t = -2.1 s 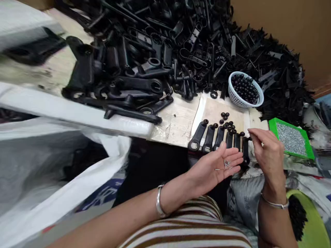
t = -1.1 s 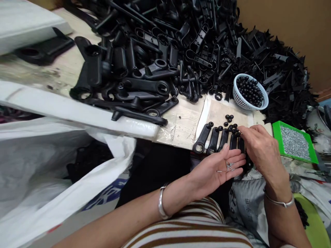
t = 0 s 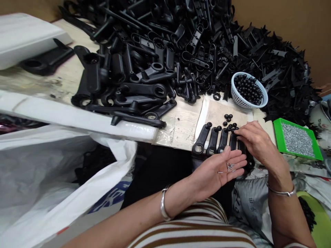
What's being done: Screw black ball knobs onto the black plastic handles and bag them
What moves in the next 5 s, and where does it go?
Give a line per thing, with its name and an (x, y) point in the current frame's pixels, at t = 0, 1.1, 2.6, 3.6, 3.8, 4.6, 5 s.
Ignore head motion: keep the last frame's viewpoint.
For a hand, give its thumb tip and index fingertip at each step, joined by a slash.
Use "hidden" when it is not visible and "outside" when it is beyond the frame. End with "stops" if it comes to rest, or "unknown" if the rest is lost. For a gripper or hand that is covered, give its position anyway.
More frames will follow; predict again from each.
bunch of small silver screws: (230, 167) (228, 164) (222, 154) (218, 156) (218, 157) (215, 158) (215, 156)
left hand: (231, 147)/(242, 154) (227, 142)/(241, 150) (207, 131)/(229, 135) (212, 135)/(228, 139) (212, 136)/(229, 139) (208, 134)/(229, 137) (204, 131)/(225, 136)
right hand: (240, 137)/(234, 137) (240, 137)/(234, 132) (229, 162)/(228, 162) (231, 128)/(232, 130) (224, 130)/(220, 127) (216, 130)/(218, 137) (239, 141)/(232, 134)

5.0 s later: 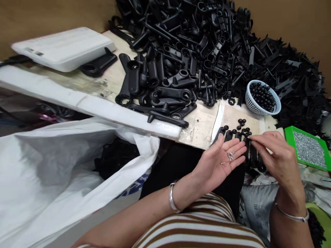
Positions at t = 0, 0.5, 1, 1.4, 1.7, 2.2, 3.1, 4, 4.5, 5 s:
bunch of small silver screws: (230, 156) (233, 155) (233, 156) (233, 158) (230, 158) (208, 142) (212, 143) (204, 142) (205, 143) (258, 157)
left hand: (222, 133)/(240, 139) (221, 133)/(239, 137) (223, 134)/(243, 138) (226, 137)/(244, 142) (225, 136)/(242, 142) (196, 120)/(217, 122) (196, 122)/(220, 123) (190, 121)/(211, 121) (191, 123)/(210, 123) (261, 131)/(265, 140)
right hand: (254, 144)/(249, 138) (241, 157)/(234, 154) (243, 155)/(239, 158) (253, 146)/(248, 139) (253, 138)/(248, 136) (240, 131)/(237, 130) (215, 156)/(208, 152) (234, 129)/(230, 129) (230, 127)/(225, 125) (275, 169)/(270, 166)

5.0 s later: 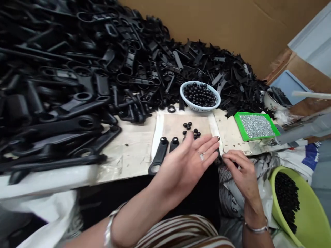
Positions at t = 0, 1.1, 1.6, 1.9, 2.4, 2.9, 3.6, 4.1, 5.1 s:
grey electric screwdriver: (308, 127) hidden hidden hidden (269, 120) (258, 130) (252, 131) (250, 132) (247, 129)
left hand: (190, 131)/(209, 135) (211, 162)/(218, 152) (211, 164)/(218, 153) (212, 166)/(219, 155) (213, 169)/(219, 157) (213, 170)/(220, 158) (213, 169)/(220, 157) stops

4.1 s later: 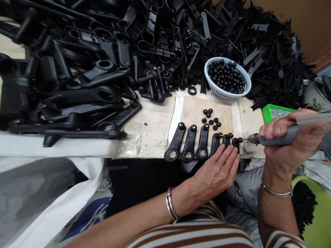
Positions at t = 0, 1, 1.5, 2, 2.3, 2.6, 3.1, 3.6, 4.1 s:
grey electric screwdriver: (290, 136) (294, 137) (285, 127) (279, 127) (277, 128) (274, 128) (274, 126) (273, 134) (263, 131)
right hand: (328, 123)/(291, 120) (280, 138)/(280, 125) (293, 109)/(292, 106) (281, 110)/(281, 111) (275, 111)/(279, 112) (263, 111)/(272, 119) (254, 117)/(257, 116) (280, 119)/(288, 108) (263, 118)/(266, 109)

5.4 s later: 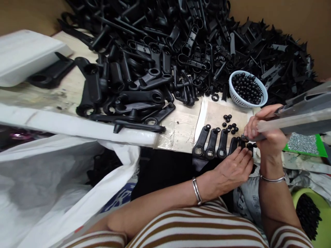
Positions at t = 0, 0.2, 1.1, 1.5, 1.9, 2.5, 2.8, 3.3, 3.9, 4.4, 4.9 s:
grey electric screwdriver: (282, 128) (295, 135) (298, 151) (280, 129) (270, 123) (268, 122) (265, 119) (259, 116) (253, 125) (246, 123) (249, 120)
left hand: (247, 167)/(253, 157) (247, 167)/(253, 158) (228, 168)/(234, 156) (220, 157)/(227, 151) (221, 157)/(227, 151) (221, 156)/(226, 151) stops
right hand: (259, 120)/(262, 117) (280, 127)/(280, 120) (305, 138)/(309, 130) (279, 112)/(284, 108) (267, 108)/(273, 104) (265, 106)/(271, 103) (259, 104)/(266, 104) (244, 107)/(252, 108) (253, 111)/(259, 106) (241, 109)/(246, 116) (240, 111)/(248, 103)

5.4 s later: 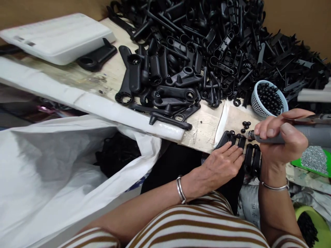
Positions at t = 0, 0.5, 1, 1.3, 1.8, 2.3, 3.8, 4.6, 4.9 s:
grey electric screwdriver: (289, 135) (295, 136) (316, 160) (327, 177) (330, 190) (319, 191) (327, 191) outside outside
left hand: (238, 160)/(243, 156) (245, 164)/(244, 157) (237, 163)/(240, 156) (253, 163)/(250, 162) (258, 173)/(248, 171) (230, 162)/(231, 160) (241, 152)/(244, 147) (234, 135)/(234, 138) (234, 135)/(234, 139)
right hand: (283, 123)/(284, 124) (297, 124)/(298, 129) outside outside outside outside outside outside outside

